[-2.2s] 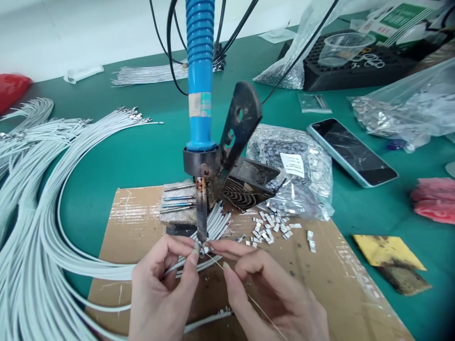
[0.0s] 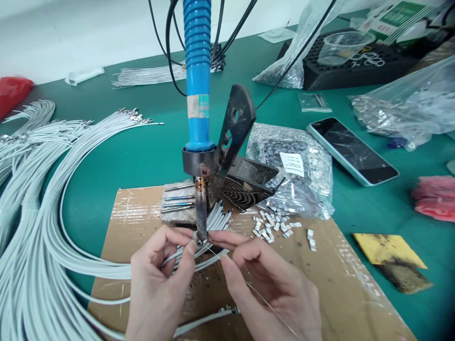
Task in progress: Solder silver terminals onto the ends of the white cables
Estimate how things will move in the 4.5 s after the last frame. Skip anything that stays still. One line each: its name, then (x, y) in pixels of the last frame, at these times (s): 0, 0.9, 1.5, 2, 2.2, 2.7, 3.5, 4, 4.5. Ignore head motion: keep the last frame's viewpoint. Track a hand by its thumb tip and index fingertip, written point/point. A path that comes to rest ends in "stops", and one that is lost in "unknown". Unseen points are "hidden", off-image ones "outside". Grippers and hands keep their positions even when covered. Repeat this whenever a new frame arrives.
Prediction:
right hand: (222, 252)/(228, 280) (220, 252)/(226, 280) (220, 251)/(226, 278) (219, 252)/(225, 276) (219, 252)/(225, 277) (219, 252)/(223, 271) (218, 254)/(222, 272) (216, 253)/(220, 268) (218, 253)/(220, 273)

